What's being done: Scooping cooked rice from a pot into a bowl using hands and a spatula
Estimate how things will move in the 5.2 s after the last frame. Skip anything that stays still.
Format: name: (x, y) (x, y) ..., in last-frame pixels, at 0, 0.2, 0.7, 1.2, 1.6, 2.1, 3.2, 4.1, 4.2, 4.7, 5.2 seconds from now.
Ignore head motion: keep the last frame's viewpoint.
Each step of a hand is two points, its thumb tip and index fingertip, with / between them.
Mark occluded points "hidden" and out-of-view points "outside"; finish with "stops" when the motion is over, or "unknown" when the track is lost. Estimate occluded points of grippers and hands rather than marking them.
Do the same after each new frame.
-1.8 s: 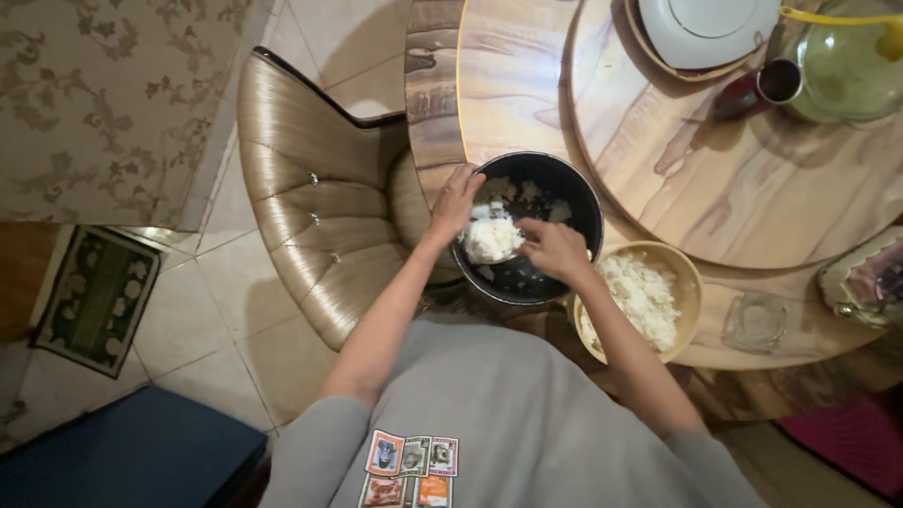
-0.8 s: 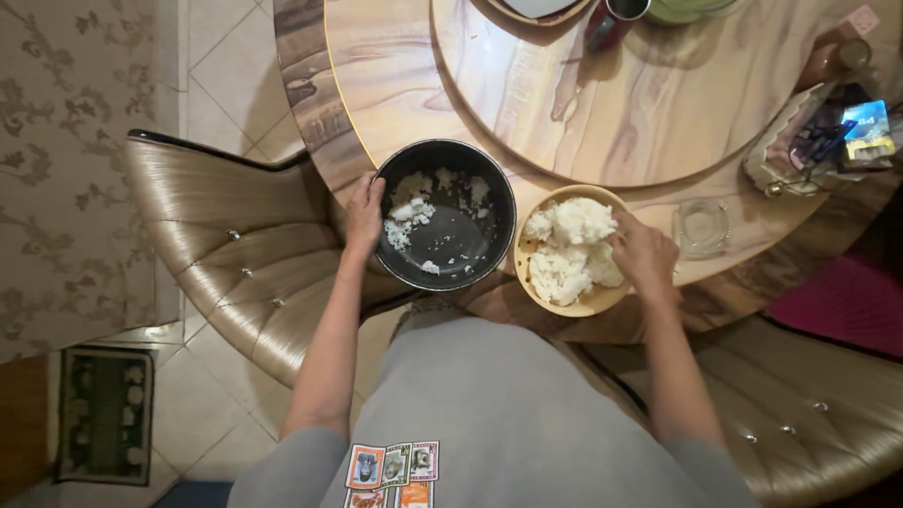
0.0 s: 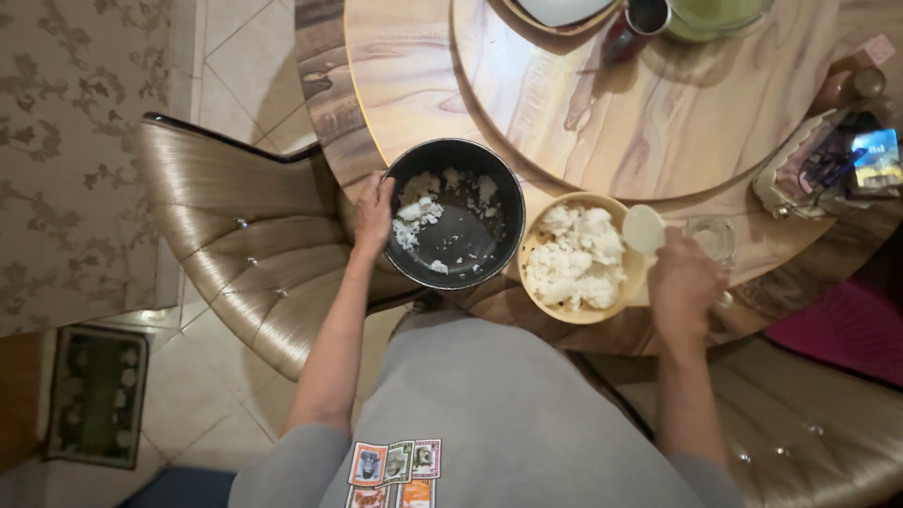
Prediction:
white plastic rice spatula: (669, 250) (602, 224) (483, 199) (451, 183) (442, 217) (443, 176) (439, 234) (469, 204) (470, 196) (454, 207) (431, 214)
right hand: (667, 258)/(663, 248) (604, 246)/(604, 208) (483, 206)/(488, 194) (444, 187)/(445, 171) (432, 222)/(414, 208) (445, 181)/(414, 173) (435, 245)/(424, 246) (468, 210)/(479, 211) (468, 200)/(479, 196) (445, 212)/(450, 196) (419, 226)/(418, 202)

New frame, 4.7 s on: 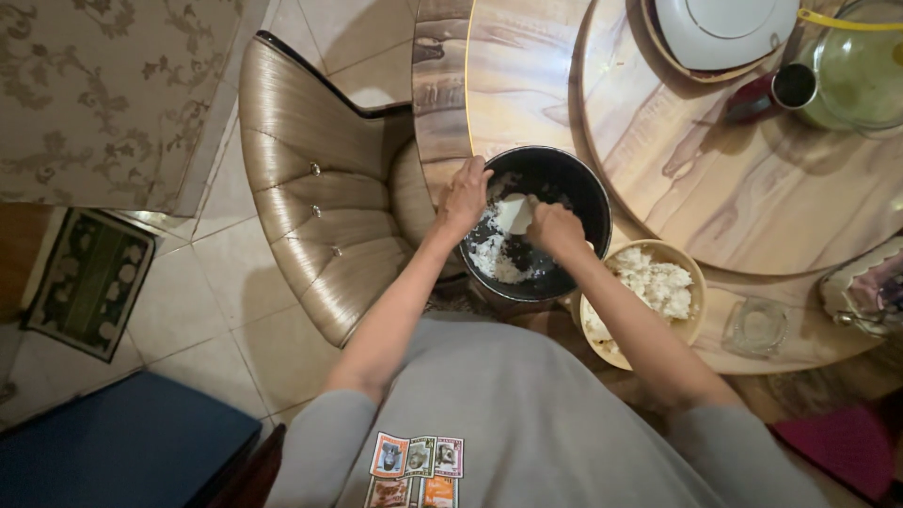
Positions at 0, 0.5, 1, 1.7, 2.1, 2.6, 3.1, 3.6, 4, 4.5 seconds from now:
white plastic rice spatula: (536, 223) (511, 222) (550, 219) (519, 226) (561, 209) (564, 210) (534, 263) (540, 211) (519, 223) (546, 235)
right hand: (527, 226)/(534, 210) (497, 231)/(500, 206) (545, 226)/(544, 199) (503, 228)/(499, 200) (555, 208)/(528, 183) (557, 210)/(562, 218) (518, 270)/(529, 261) (533, 215)/(518, 193) (512, 231)/(514, 226) (543, 239)/(546, 242)

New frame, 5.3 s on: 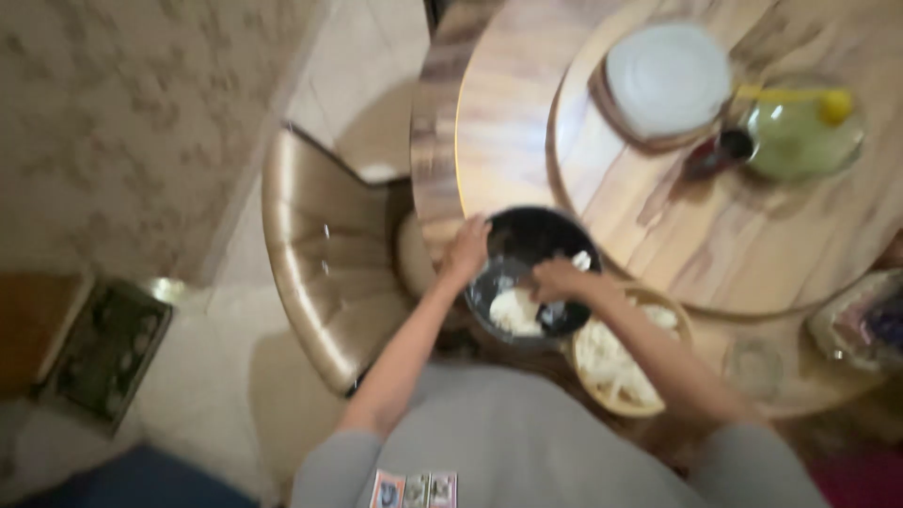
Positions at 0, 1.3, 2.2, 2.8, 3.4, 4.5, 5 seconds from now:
white plastic rice spatula: (539, 294) (696, 379) (536, 248) (532, 283) (539, 279) (623, 274) (555, 265)
right hand: (532, 299)/(537, 292) (688, 367)/(694, 349) (527, 252)/(512, 245) (528, 289)/(530, 287) (531, 288)/(520, 277) (640, 281)/(616, 264) (545, 257)/(549, 259)

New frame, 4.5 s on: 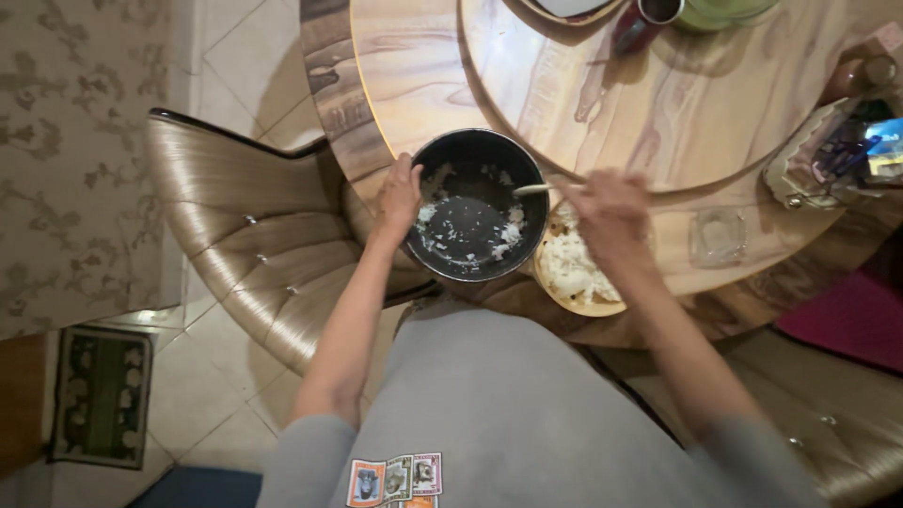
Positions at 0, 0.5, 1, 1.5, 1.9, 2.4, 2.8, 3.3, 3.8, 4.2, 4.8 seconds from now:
white plastic rice spatula: (569, 188) (501, 197) (480, 226) (486, 218) (566, 206) (669, 244) (582, 179) (476, 172) (493, 205) (479, 219) (466, 199)
right hand: (587, 191)/(559, 179) (488, 191)/(493, 192) (472, 230)/(480, 237) (476, 226)/(460, 220) (556, 213)/(541, 188) (671, 247)/(655, 224) (587, 190)/(574, 180) (472, 170)/(477, 170) (478, 207)/(488, 206) (471, 231)/(471, 222) (448, 206)/(441, 201)

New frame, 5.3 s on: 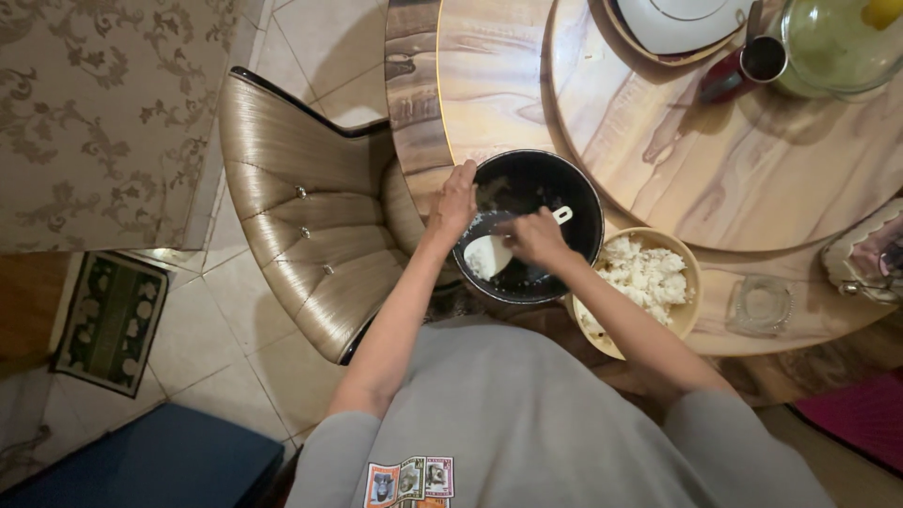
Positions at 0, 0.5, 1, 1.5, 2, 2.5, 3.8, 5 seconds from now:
black cooking pot: (528, 226) (523, 227) (526, 226) (522, 226) (528, 227) (524, 227) (517, 229) (513, 244)
white plastic rice spatula: (515, 241) (591, 248) (732, 318) (574, 234) (508, 239) (515, 233) (532, 233) (526, 257)
left hand: (477, 186)/(476, 167) (476, 188)/(476, 164) (472, 188)/(473, 179) (471, 194)/(474, 161) (475, 197)/(480, 161) (469, 195)/(478, 165) (468, 201)/(476, 173) (513, 239)/(505, 168)
right hand: (503, 243)/(498, 236) (583, 252)/(579, 225) (731, 303)/(722, 286) (565, 234)/(553, 225) (491, 236)/(501, 245) (504, 238)/(495, 233) (518, 249)/(531, 246) (525, 268)/(531, 270)

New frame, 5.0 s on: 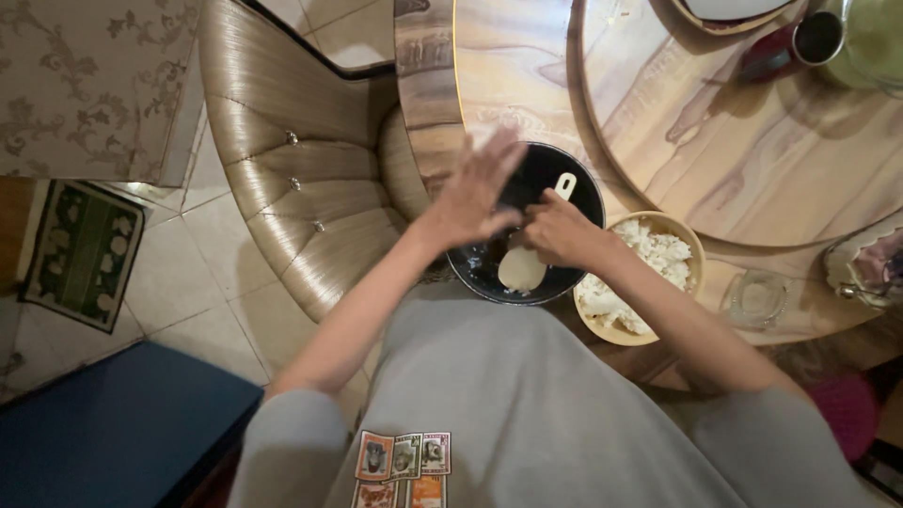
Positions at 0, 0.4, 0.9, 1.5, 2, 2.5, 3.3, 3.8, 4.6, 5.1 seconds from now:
black cooking pot: (525, 222) (524, 222) (527, 225) (538, 226) (538, 226) (526, 223) (494, 228) (378, 271) (42, 393) outside
white plastic rice spatula: (538, 237) (544, 240) (545, 249) (636, 261) (725, 327) (733, 310) (685, 282) (660, 307) (72, 384) (35, 306)
left hand: (531, 221)/(530, 141) (524, 302)/(554, 220) (496, 294)/(547, 216) (557, 257)/(549, 148) (481, 216)/(438, 144) (477, 243)/(423, 195) (430, 288)/(424, 263) (305, 351)/(286, 322) (51, 463)/(4, 453) outside
right hand: (534, 248)/(541, 251) (534, 247)/(536, 240) (538, 253)/(544, 246) (634, 263)/(632, 241) (720, 320)/(714, 301) (732, 313)/(742, 302) (692, 284)/(683, 280) (659, 293)/(660, 303) (60, 389)/(68, 364) (16, 314)/(33, 296)

